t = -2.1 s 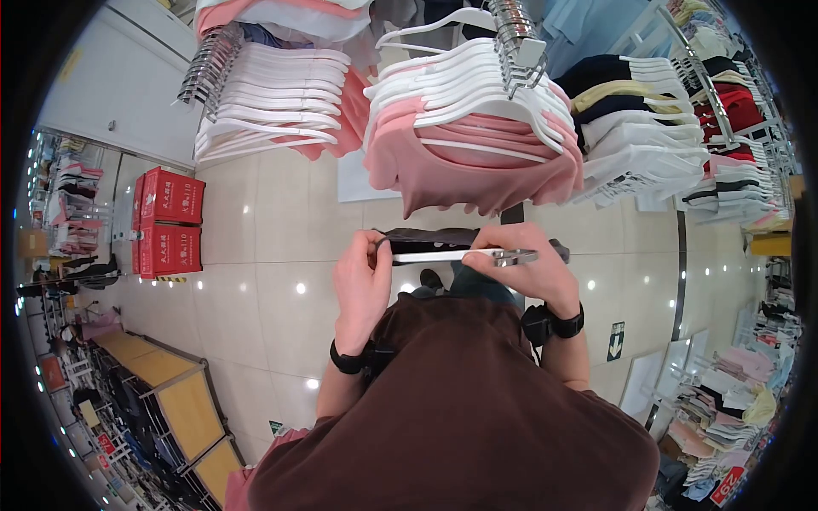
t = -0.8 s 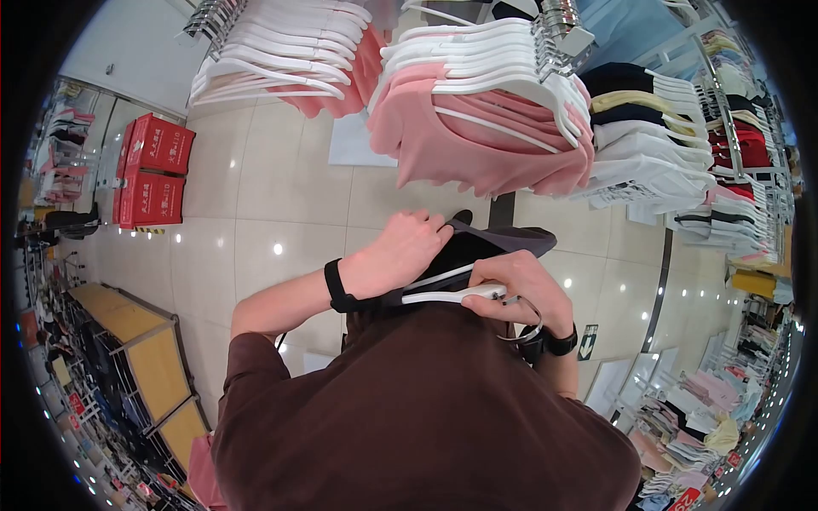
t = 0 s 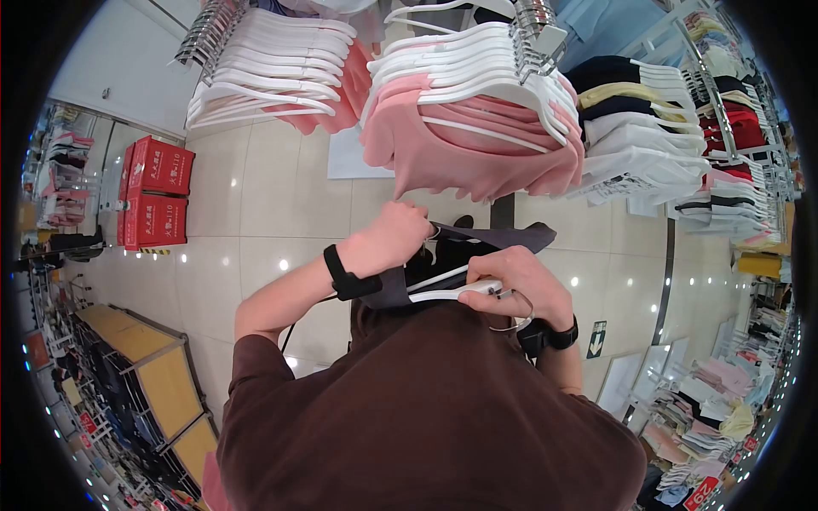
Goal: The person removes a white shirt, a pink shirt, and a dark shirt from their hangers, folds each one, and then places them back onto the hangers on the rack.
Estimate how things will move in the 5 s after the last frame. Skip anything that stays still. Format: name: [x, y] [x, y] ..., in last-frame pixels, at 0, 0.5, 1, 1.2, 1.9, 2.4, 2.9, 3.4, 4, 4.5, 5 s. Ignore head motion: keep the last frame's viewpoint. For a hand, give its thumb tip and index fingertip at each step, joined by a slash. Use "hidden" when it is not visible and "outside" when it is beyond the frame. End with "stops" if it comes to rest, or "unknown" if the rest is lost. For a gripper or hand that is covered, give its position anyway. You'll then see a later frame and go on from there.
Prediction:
dark gray printed T-shirt: [467, 243] [472, 240] [471, 246] [468, 242] [468, 228] [476, 158] [481, 124] [484, 129] [517, 120] [508, 108] [506, 105]
white hanger: [470, 291] [465, 293] [468, 294] [468, 288] [498, 238] [516, 119] [510, 97] [505, 104] [524, 99] [513, 84] [509, 87]
bunch of pink and white shirts on hangers: [473, 109] [473, 109] [473, 109] [473, 109] [473, 109] [473, 109] [473, 109] [473, 109] [480, 103] [482, 81] [487, 67]
left hand: [411, 238]/[420, 241] [427, 259]/[460, 259] [433, 240]/[436, 238] [436, 233]/[438, 226] [410, 218]/[425, 195] [419, 132]/[417, 105] [448, 98]/[439, 81] [459, 109]/[443, 100] [527, 95]/[481, 38] [523, 80]/[484, 46] [512, 71]/[495, 43]
right hand: [464, 300]/[485, 287] [463, 303]/[485, 289] [464, 302]/[482, 288] [464, 296]/[481, 284] [502, 249]/[504, 236] [537, 117]/[525, 101] [543, 85]/[524, 73] [544, 77]/[541, 78] [538, 94]/[544, 38] [536, 77]/[536, 30] outside

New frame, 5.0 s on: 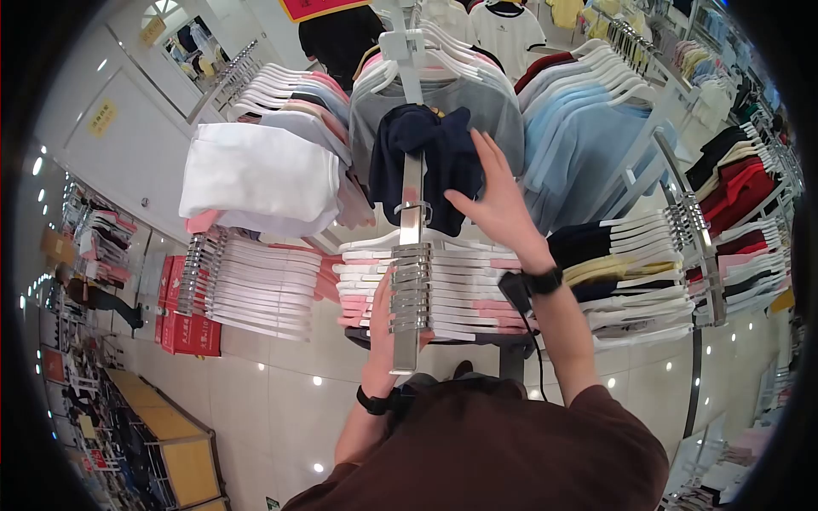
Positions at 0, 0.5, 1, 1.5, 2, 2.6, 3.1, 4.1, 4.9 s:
dark gray printed T-shirt: [441, 341] [448, 367] [418, 370] stops
navy T-shirt: [424, 156] [443, 134] [407, 396] [386, 415] [350, 420] [388, 444] [404, 433] [335, 432] [359, 437]
white hanger: [409, 235] [409, 235] [409, 235] [409, 235] [409, 235] [409, 235] [409, 235] [409, 235] [508, 246]
bunch of pink and white shirts on hangers: [435, 289] [427, 298] [342, 339] stops
left hand: [430, 327]/[415, 298] [427, 341]/[419, 314] [354, 454]/[315, 397] [316, 482]/[308, 449] [310, 452]/[317, 445] [336, 463]/[336, 456] [353, 456]/[350, 449] [326, 459]/[339, 455] [307, 447]/[315, 445]
right hand: [455, 191]/[479, 133] [462, 109]/[453, 87] [300, 453]/[289, 363] [397, 426]/[368, 415] [350, 461]/[353, 426] [363, 463]/[355, 453] [385, 463]/[383, 460] [461, 262]/[464, 238] [522, 273]/[536, 247]

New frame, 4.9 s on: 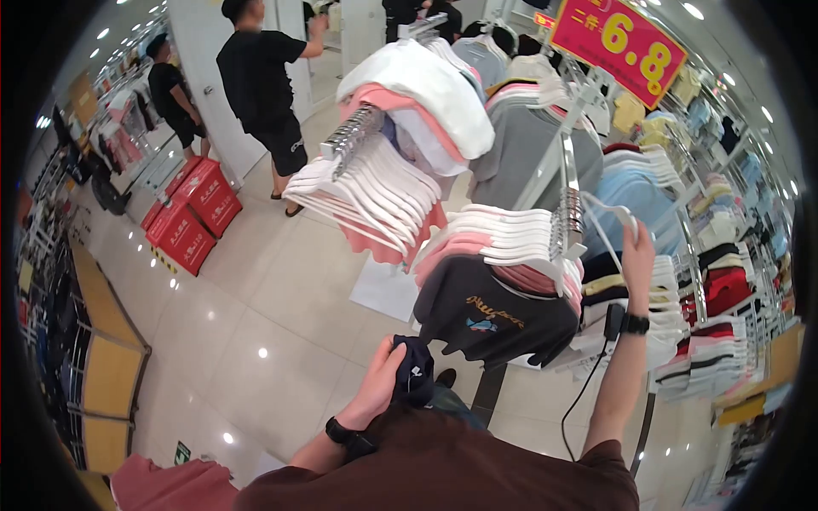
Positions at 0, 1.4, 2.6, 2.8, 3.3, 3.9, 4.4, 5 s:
dark gray printed T-shirt: [492, 316] [492, 316] [492, 316] [492, 316] [492, 316] [492, 316] [492, 316] [524, 301]
navy T-shirt: [412, 370] [426, 348] [449, 372] [456, 377] [473, 374] [509, 308] [527, 296] [550, 291]
white hanger: [620, 215] [469, 361] [477, 360] [483, 359] [503, 355] [537, 288] [526, 292] [539, 276]
bunch of pink and white shirts on hangers: [498, 239] [498, 239] [498, 239] [498, 239] [498, 239] [498, 239] [498, 239] [565, 232]
left hand: [400, 345]/[411, 345] [365, 306]/[380, 300] [426, 356]/[426, 341] [427, 366]/[426, 353] [445, 360]/[439, 349] [482, 293]/[478, 281] [485, 287]/[482, 275] [530, 283]/[529, 231]
right hand: [627, 228]/[630, 222] [496, 368]/[502, 373] [477, 365]/[487, 360] [486, 364]/[496, 362] [505, 355]/[510, 353] [539, 287]/[542, 275] [543, 283]/[540, 276] [558, 289]/[572, 260]

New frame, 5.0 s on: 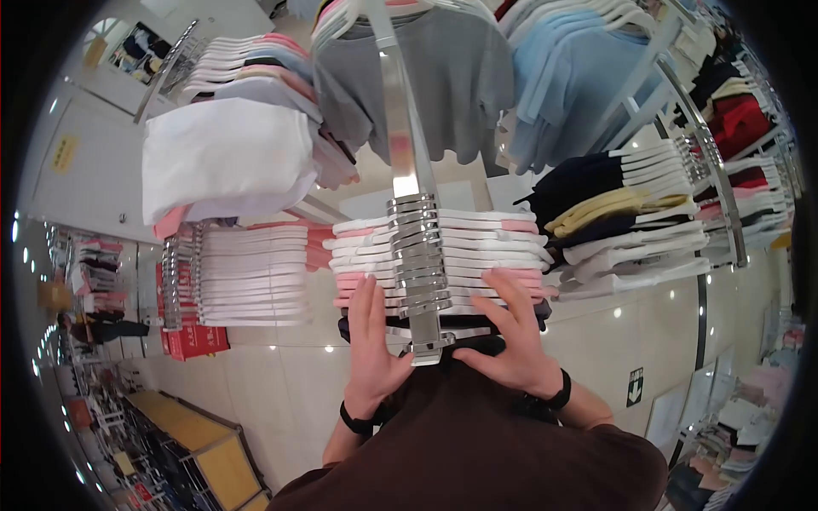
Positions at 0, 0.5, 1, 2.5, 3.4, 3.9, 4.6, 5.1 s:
dark gray printed T-shirt: [454, 319] [344, 282] [332, 234] [357, 295] [352, 297] [507, 280] stops
white hanger: [428, 313] [422, 274] [414, 197] [425, 279] [421, 289] stops
navy T-shirt: [454, 345] [441, 312] [450, 243] [451, 327] [445, 321] [415, 300] stops
white hanger: [428, 335] [422, 290] [414, 208] [428, 316] [423, 314] stops
bunch of pink and white shirts on hangers: [437, 259] [429, 222] [415, 173] [425, 201] [429, 205] [431, 207] [483, 200] [445, 204]
left hand: [424, 339]/[382, 285] [433, 277]/[391, 213] [422, 216]/[378, 147] [451, 331]/[418, 257] [413, 288]/[401, 238] [362, 196]/[359, 146] [404, 182]/[418, 145] [393, 219]/[387, 169]
right hand: [456, 353]/[467, 298] [450, 285]/[449, 199] [433, 219]/[434, 138] [458, 308]/[449, 246] [439, 320]/[450, 244] [463, 305]/[438, 258] [457, 297]/[436, 257] [452, 291]/[435, 256]

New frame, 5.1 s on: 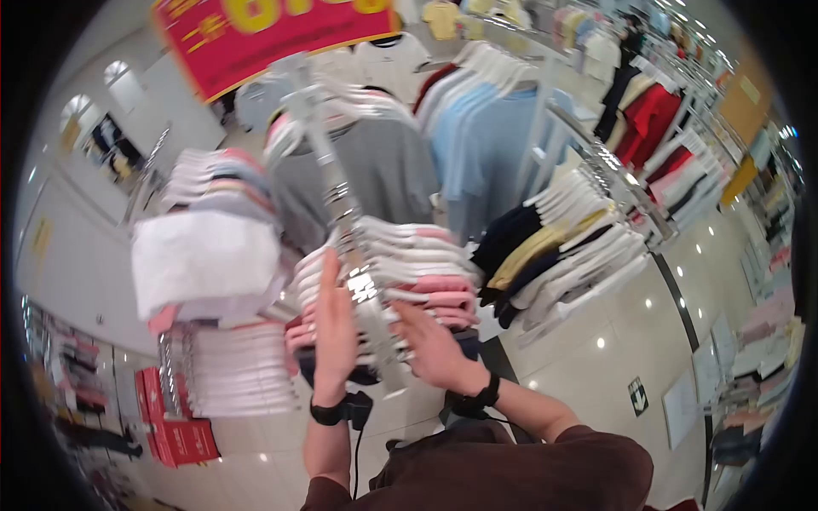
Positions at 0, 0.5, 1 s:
bunch of pink and white shirts on hangers: [390, 281] [275, 368] [275, 368]
left hand: [351, 295]/[341, 261] [331, 476]/[331, 464] outside
right hand: [413, 351]/[391, 324] [365, 443]/[364, 419] [191, 380]/[177, 349]

